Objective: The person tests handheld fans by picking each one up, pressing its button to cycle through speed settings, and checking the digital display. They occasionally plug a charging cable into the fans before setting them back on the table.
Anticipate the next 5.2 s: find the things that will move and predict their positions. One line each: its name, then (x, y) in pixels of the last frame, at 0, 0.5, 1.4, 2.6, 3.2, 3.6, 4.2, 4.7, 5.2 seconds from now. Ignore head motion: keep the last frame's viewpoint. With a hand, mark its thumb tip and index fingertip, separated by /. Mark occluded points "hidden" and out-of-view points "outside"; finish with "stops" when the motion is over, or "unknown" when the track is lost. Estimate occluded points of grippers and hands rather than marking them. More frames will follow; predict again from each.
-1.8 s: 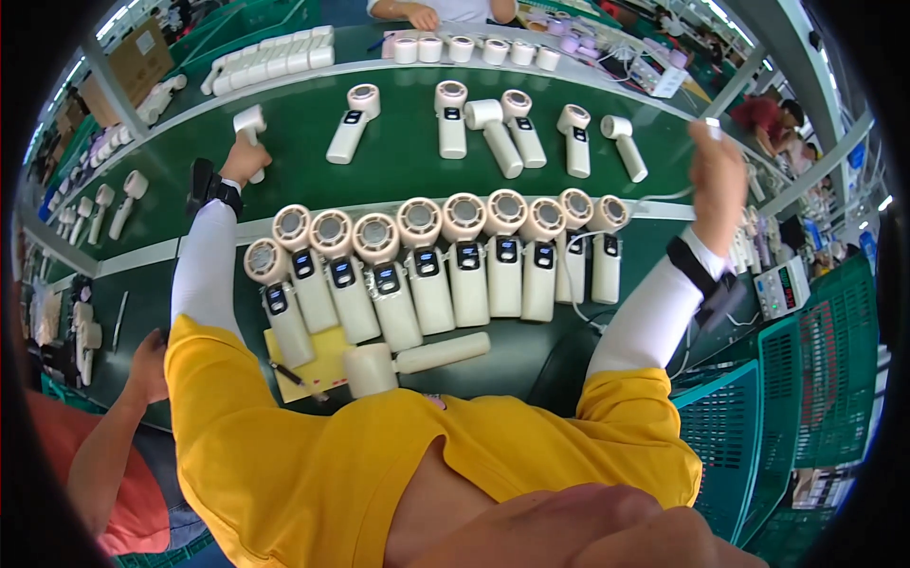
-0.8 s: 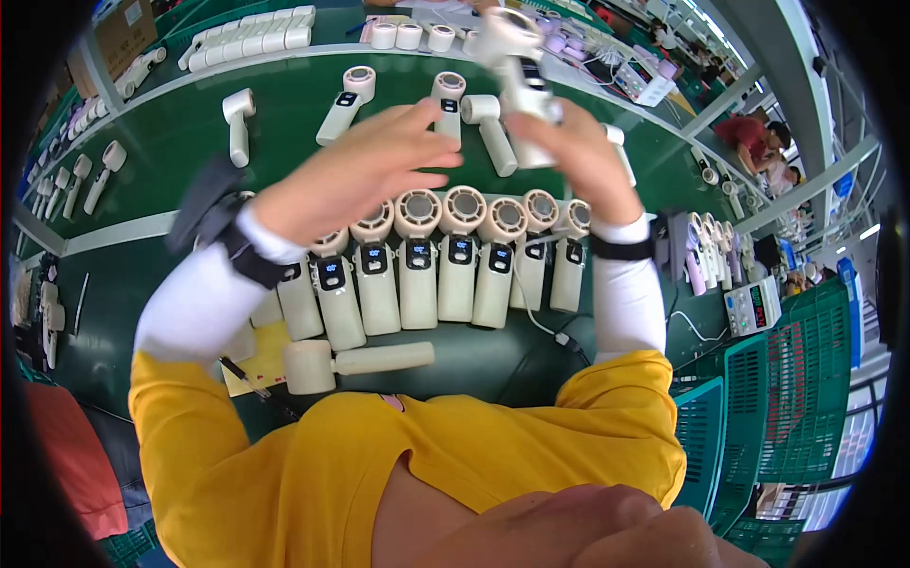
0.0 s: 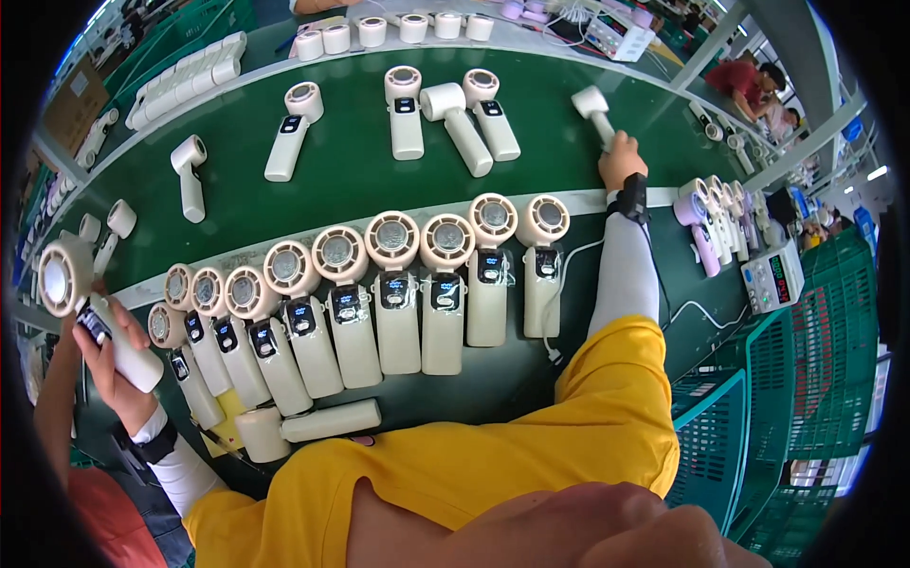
white handheld fan: (97, 321) (101, 337) (133, 282) (108, 346) (134, 372) (126, 402) (107, 380) (142, 368) (156, 357)
white handheld fan: (597, 116) (580, 122) (591, 121) (731, 243) (526, 252) (199, 452) (263, 385) (237, 412) (250, 395)
white charging cable: (566, 258) (564, 257) (577, 249) (493, 390) (440, 411) hidden hidden hidden hidden
left hand: (96, 334)/(99, 292) (95, 348)/(105, 306) (128, 300)/(128, 257) (131, 399)/(89, 276) (166, 415)/(131, 289) (179, 432)/(123, 297) (146, 382)/(116, 294) (152, 375)/(151, 340) (167, 363)/(161, 323)
right hand: (609, 148)/(617, 145) (602, 156)/(608, 151) (549, 120)/(560, 124) (776, 310)/(689, 75) (616, 226)/(484, 163) (234, 420)/(217, 333) (281, 332)/(249, 321) (243, 396)/(230, 334) (260, 381)/(264, 369)

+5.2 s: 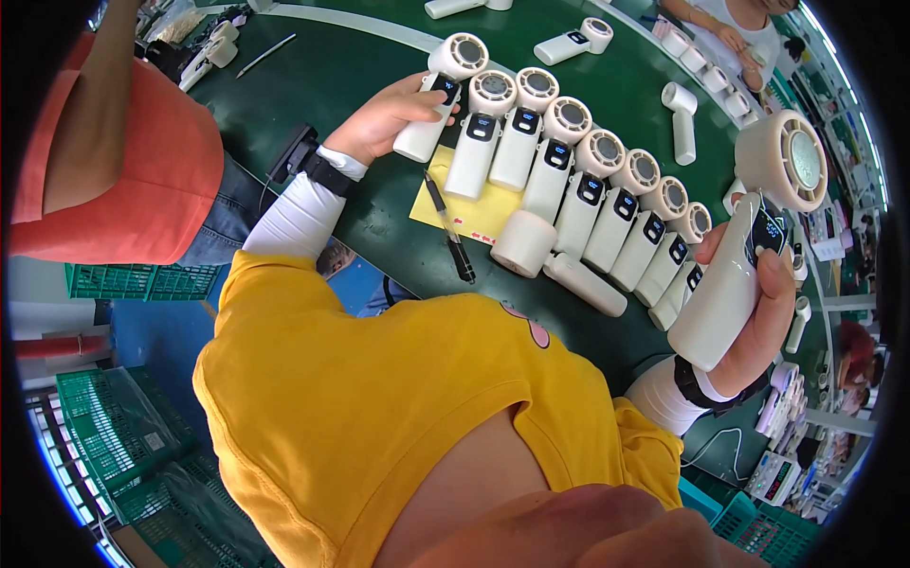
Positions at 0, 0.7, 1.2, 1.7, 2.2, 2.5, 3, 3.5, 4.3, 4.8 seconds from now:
white handheld fan: (751, 241) (733, 185) (716, 251) (743, 202) hidden hidden (721, 223) (679, 156) outside (631, 45)
white handheld fan: (682, 122) (682, 122) (682, 122) (682, 122) (682, 122) (682, 122) (682, 122) (682, 122) (682, 122) (731, 185)
white charging cable: hidden hidden hidden (768, 282) (669, 232) (705, 246) (729, 269) (688, 189) (743, 266) (678, 304)
left hand: (441, 109)/(451, 80) (687, 262)/(683, 232) (634, 274)/(658, 236) (676, 219)/(715, 177) outside/(156, 452) (599, 180)/(654, 63) (672, 247)/(743, 189) (657, 186)/(704, 123) outside (573, 23)/(579, 35)
right hand: (776, 247)/(734, 233) (752, 222)/(748, 167) (817, 279)/(780, 203) (756, 313)/(791, 243) (664, 261)/(673, 237) (699, 269)/(692, 257) (726, 297)/(703, 299) (686, 199)/(672, 210) (798, 202)/(794, 213) (736, 225)/(744, 222)

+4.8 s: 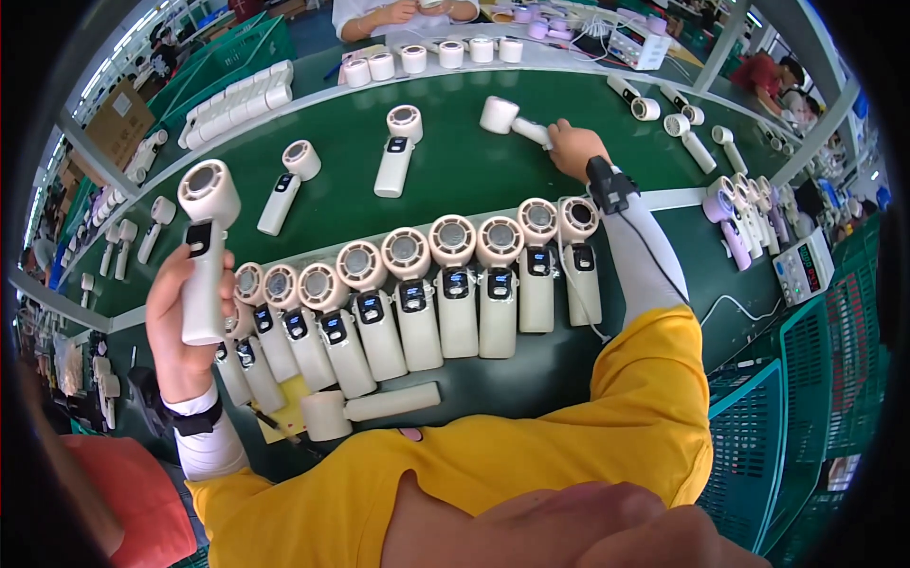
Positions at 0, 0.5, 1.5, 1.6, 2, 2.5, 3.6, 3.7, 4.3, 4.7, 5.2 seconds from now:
white handheld fan: (203, 248) (272, 204) (288, 233) stops
white handheld fan: (287, 186) (287, 186) (357, 150) (353, 151) (326, 109) (244, 246) (259, 249) (259, 248) (251, 260) (267, 293) (294, 276)
white handheld fan: (398, 149) (398, 149) (398, 149) (446, 134) (429, 91) outside (247, 406) (249, 406) (313, 361) (350, 353) (329, 362)
white handheld fan: (518, 124) (543, 127) (493, 209) stops
white charging cable: (569, 270) (567, 265) (524, 218) (518, 212) (490, 183) hidden (382, 381) (382, 381) (383, 294) (384, 255) (387, 222)
left hand: (189, 254)/(212, 240) (270, 212)/(277, 195) (348, 178)/(334, 173) (351, 174)/(338, 170) (315, 138)/(316, 114) (199, 399)/(152, 316) (208, 401)/(152, 305) (209, 396)/(154, 309) (163, 390)/(142, 292) (168, 374)/(163, 287) (204, 376)/(210, 276)
right hand: (554, 151)/(559, 139) (569, 159)/(581, 153) (455, 112)/(460, 106) (438, 133)/(447, 126) (426, 89)/(426, 95) (397, 495)/(381, 281) (307, 412)/(337, 307) (308, 411)/(336, 306) (357, 362)/(361, 313) (374, 360)/(376, 328) (362, 282)/(379, 250)

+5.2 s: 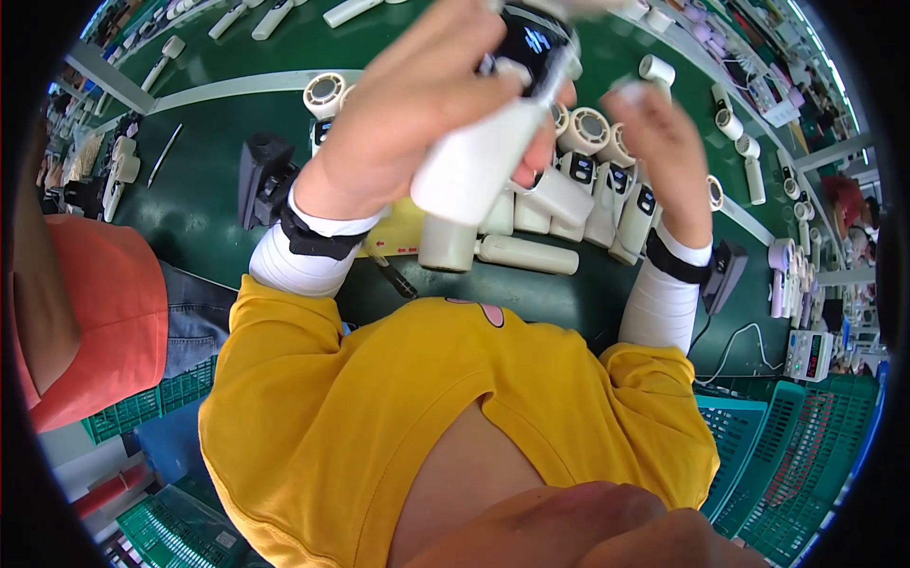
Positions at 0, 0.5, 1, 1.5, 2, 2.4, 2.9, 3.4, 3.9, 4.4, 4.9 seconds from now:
white handheld fan: (509, 88) (646, 157) (632, 195) hidden (560, 133) (564, 140) (563, 108) (137, 517) (416, 62) (561, 122) (546, 97)
white charging cable: (628, 97) (689, 142) (792, 262) (743, 252) (658, 186) (621, 213) (634, 207) (658, 209) (609, 186) (600, 175) (576, 127)
left hand: (521, 83)/(550, 15) (595, 233)/(594, 161) (585, 294)/(616, 200) unknown
right hand: (589, 127)/(588, 114) (780, 141)/(741, 81) (805, 267)/(780, 132) (777, 241)/(761, 203) (678, 197)/(657, 198) (635, 237)/(617, 242) (648, 189)/(633, 193) (704, 141)/(673, 146) (627, 151)/(612, 159) (605, 193)/(598, 204) (574, 140)/(569, 150)

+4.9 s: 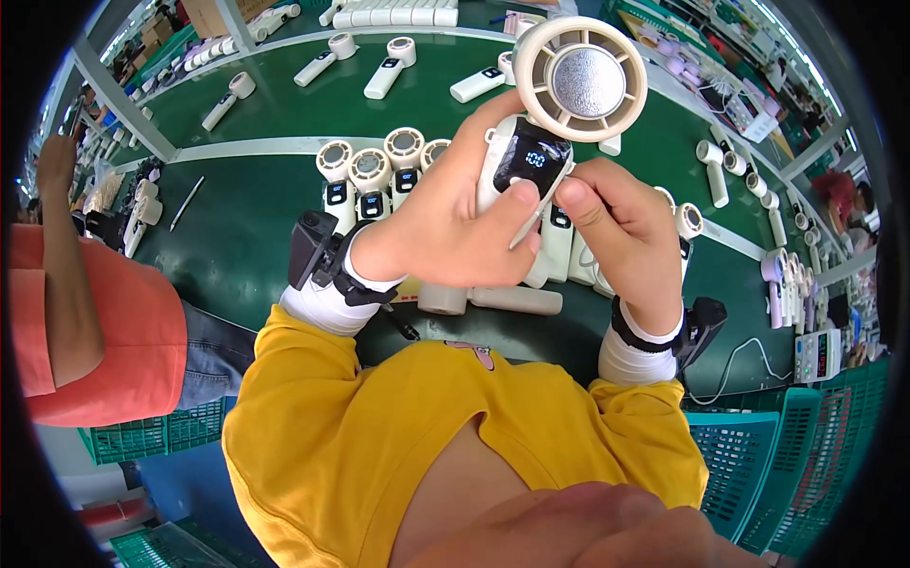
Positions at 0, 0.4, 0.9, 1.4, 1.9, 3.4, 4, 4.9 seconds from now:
white handheld fan: (336, 187) (336, 187) (336, 187) (336, 187) (336, 187) (542, 215) (212, 465) (528, 171)
white handheld fan: (540, 153) (486, 126) (278, 34) (453, 80) (566, 105) stops
white charging cable: (566, 177) (584, 254) (633, 239) (699, 266) (672, 247) (651, 156) (638, 141) (554, 203)
left hand: (528, 214)/(538, 110) (482, 152)/(492, 95) (323, 96)/(314, 53) (453, 105)/(451, 97) (302, 170)/(280, 174) (533, 248)/(546, 206) (265, 518)/(159, 409) (514, 211)/(532, 109)
right hand: (565, 188)/(561, 198) (571, 182)/(564, 185) (764, 173)/(742, 158) (837, 357)/(829, 317) (850, 294)/(835, 261) (626, 184)/(640, 126) (639, 163)/(622, 154) (553, 223)/(550, 236)

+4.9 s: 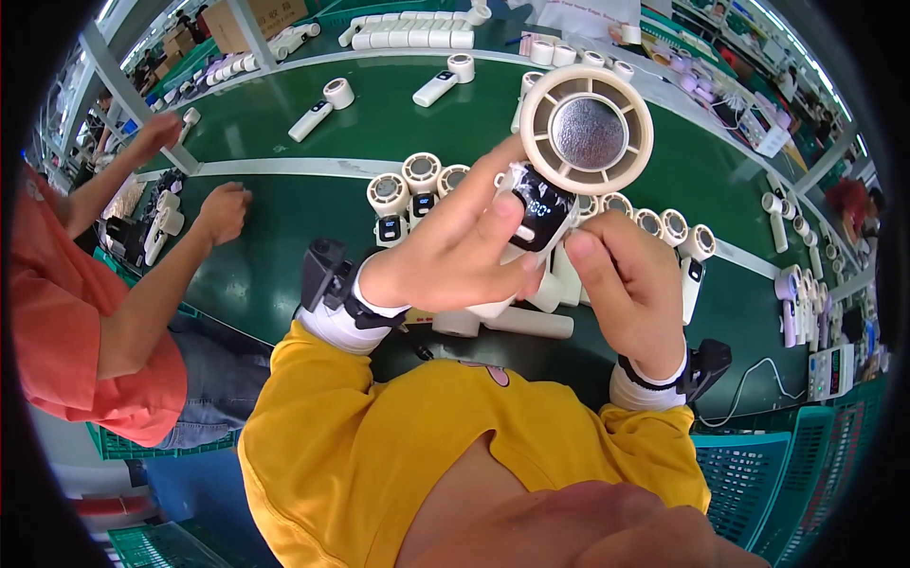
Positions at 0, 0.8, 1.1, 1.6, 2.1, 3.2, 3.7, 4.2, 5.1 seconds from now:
white handheld fan: (545, 199) (226, 336) (216, 258) (416, 106) (427, 110) stops
white handheld fan: (500, 255) (500, 255) (500, 255) (500, 255) (500, 255) (590, 241) (617, 269) (617, 223) (230, 297)
white charging cable: (572, 230) (636, 273) (635, 263) (685, 264) (681, 260) (625, 297) (624, 299) (622, 302) (630, 262)
left hand: (532, 238)/(550, 137) (238, 226)/(258, 245) (300, 325)/(258, 204) (425, 122)/(420, 110) (462, 250)/(461, 228) (542, 266)/(571, 275) (556, 294)/(557, 248) (557, 290)/(540, 231) (320, 360)/(407, 285)
right hand: (570, 250)/(567, 262) (705, 194)/(681, 184) (732, 193)/(711, 180) (834, 306)/(810, 276) (843, 301)/(819, 263) (659, 165)/(628, 157) (635, 197)/(624, 170) (756, 242)/(719, 151) (678, 202)/(658, 172)

